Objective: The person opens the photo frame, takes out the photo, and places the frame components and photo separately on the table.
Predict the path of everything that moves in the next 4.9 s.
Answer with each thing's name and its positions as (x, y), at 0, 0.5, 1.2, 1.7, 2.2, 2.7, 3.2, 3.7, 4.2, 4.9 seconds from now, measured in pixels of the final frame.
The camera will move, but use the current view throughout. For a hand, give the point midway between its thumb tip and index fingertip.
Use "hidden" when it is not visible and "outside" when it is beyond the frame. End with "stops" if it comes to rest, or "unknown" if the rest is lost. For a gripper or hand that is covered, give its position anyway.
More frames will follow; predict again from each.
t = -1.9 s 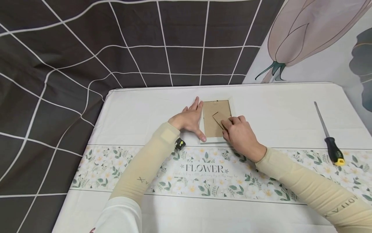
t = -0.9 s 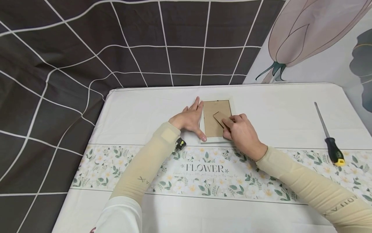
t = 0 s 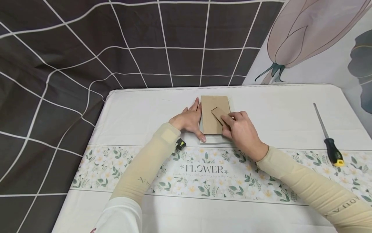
brown cardboard backing with stand: (216, 115) (223, 113) (244, 113) (264, 113) (275, 115) (278, 116) stops
right hand: (226, 121) (234, 119) (257, 120) (277, 121) (289, 121) (295, 121) (296, 122) stops

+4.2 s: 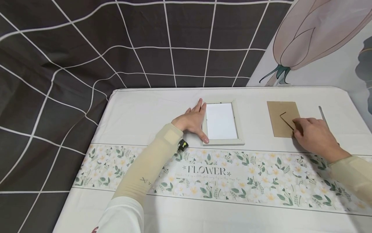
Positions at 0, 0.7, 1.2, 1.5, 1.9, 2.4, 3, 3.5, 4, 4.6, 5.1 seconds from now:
pale green photo frame: (221, 121) (221, 121) (221, 121) (221, 121) (221, 121) (221, 121) (221, 121) (221, 121) (222, 118) (224, 115) (222, 112)
photo print of a potted plant: (221, 121) (221, 121) (221, 121) (221, 121) (221, 121) (221, 121) (221, 121) (222, 122) (225, 119) (227, 115) (226, 112)
right hand: (300, 126) (300, 127) (300, 124) (296, 117) (278, 107) (253, 100) (236, 97) (234, 99) (235, 96) (235, 93) (231, 92)

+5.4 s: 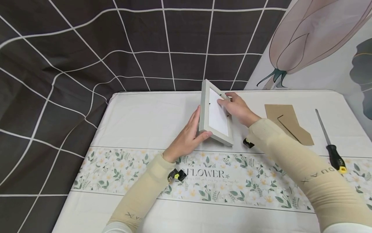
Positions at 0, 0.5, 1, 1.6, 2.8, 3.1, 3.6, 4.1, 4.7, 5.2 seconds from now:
pale green photo frame: (217, 113) (212, 112) (213, 112) (216, 113) (223, 116) (221, 116) (221, 117) (219, 121) (219, 124) (219, 124)
photo print of a potted plant: (218, 113) (215, 115) hidden hidden (221, 118) (220, 118) (220, 118) (219, 121) (219, 125) (219, 126)
left hand: (207, 118) (211, 116) (216, 117) (220, 119) (208, 116) (208, 116) (210, 119) (208, 123) stops
right hand: (225, 95) (218, 101) (217, 104) (217, 105) (231, 105) (233, 106) (235, 109) (232, 119) (233, 122) (234, 123)

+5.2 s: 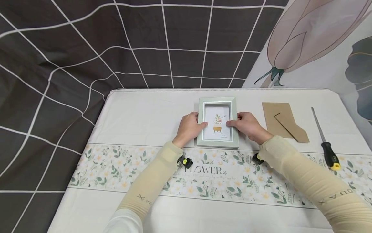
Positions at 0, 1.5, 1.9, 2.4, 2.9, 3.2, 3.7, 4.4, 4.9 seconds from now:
pale green photo frame: (217, 122) (201, 119) (178, 117) (171, 119) stops
clear cover pane: hidden hidden (218, 125) (218, 125) (218, 125) (218, 125) (218, 125) (222, 126) (227, 126)
left hand: (206, 119) (188, 120) (167, 119) (160, 121) (168, 110) (203, 122) (210, 127) stops
right hand: (232, 121) (224, 113) (226, 118) (226, 122) (222, 127) (220, 128) (219, 129) (224, 129) (229, 130)

